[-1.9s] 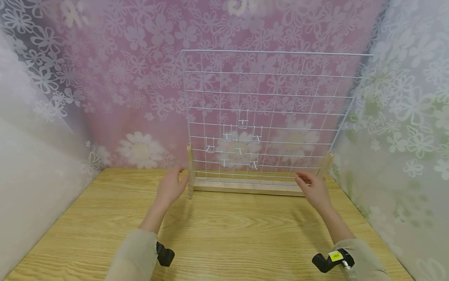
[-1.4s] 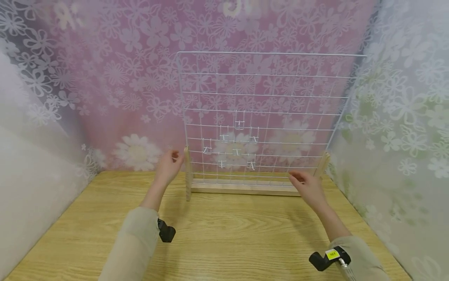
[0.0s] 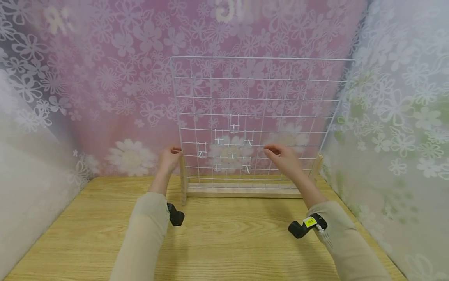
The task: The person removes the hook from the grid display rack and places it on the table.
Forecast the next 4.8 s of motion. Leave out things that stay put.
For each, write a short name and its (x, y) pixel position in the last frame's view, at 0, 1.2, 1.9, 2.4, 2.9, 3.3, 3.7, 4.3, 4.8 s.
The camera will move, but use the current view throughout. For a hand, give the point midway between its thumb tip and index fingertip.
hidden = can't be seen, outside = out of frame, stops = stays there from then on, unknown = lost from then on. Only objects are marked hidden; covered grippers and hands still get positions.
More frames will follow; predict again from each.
white metal hook: (249, 141) (249, 142) (248, 143) (249, 141) (254, 141) (256, 143) (254, 145) (240, 158) (230, 182)
right hand: (268, 149) (254, 139) (253, 140) (255, 139) (258, 139) (261, 143) (260, 147) (248, 164) (239, 185)

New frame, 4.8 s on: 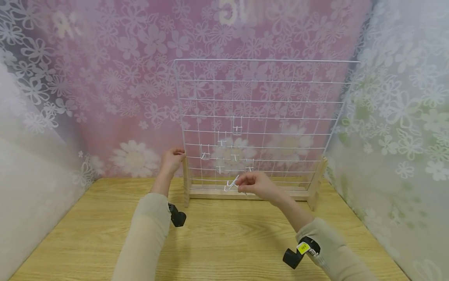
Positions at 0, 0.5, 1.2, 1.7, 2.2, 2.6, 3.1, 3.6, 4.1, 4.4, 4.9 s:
white metal hook: (233, 183) (229, 199) (220, 206) (213, 215) (211, 222) (210, 225) stops
right hand: (242, 187) (238, 203) (229, 208) (221, 215) (219, 221) (218, 224) (219, 225) (227, 218) (238, 206) (244, 199) (255, 183)

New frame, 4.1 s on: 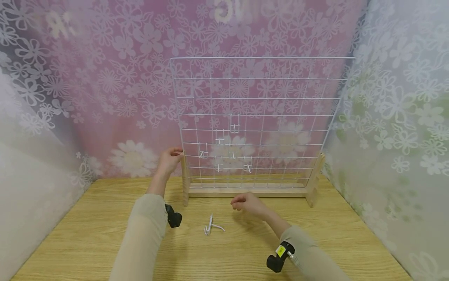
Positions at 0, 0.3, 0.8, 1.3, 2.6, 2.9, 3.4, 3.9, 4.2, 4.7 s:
right hand: (236, 204) (243, 196) (254, 180) (257, 169) (253, 165) (252, 164) (251, 164) (254, 168) (255, 171) (254, 177)

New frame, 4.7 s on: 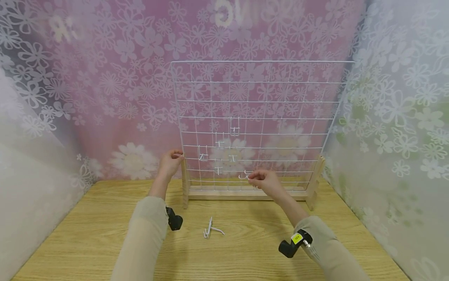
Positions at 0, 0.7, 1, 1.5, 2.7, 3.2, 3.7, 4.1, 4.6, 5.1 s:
white metal hook: (246, 177) (240, 193) (238, 199) (235, 211) (232, 226) stops
right hand: (253, 179) (248, 195) (247, 202) (244, 212) (240, 226) (240, 227) (240, 227) (242, 221) (245, 210) (247, 197)

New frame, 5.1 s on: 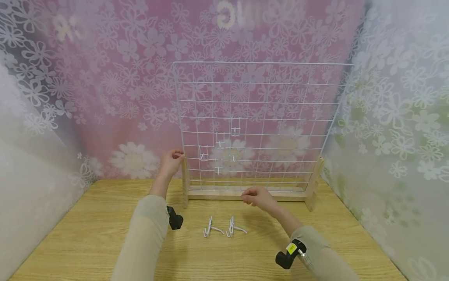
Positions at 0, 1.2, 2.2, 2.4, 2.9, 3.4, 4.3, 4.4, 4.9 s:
white metal hook: (233, 157) (233, 157) (233, 157) (233, 157) (233, 157) (234, 156) (239, 160) (240, 161) (243, 169)
right hand: (247, 196) (245, 161) (236, 155) (236, 155) (237, 155) (238, 154) (243, 162) (244, 164) (249, 171)

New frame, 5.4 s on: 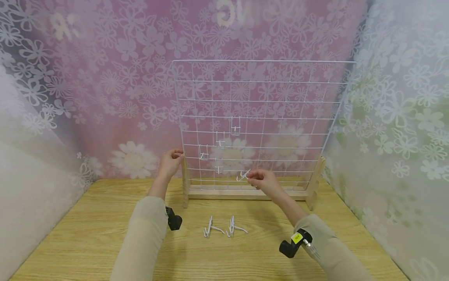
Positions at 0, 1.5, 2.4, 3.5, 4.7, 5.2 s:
white metal hook: (244, 176) (252, 203) (257, 218) (256, 225) stops
right hand: (252, 179) (260, 205) (265, 218) (263, 226) (264, 221) (269, 207)

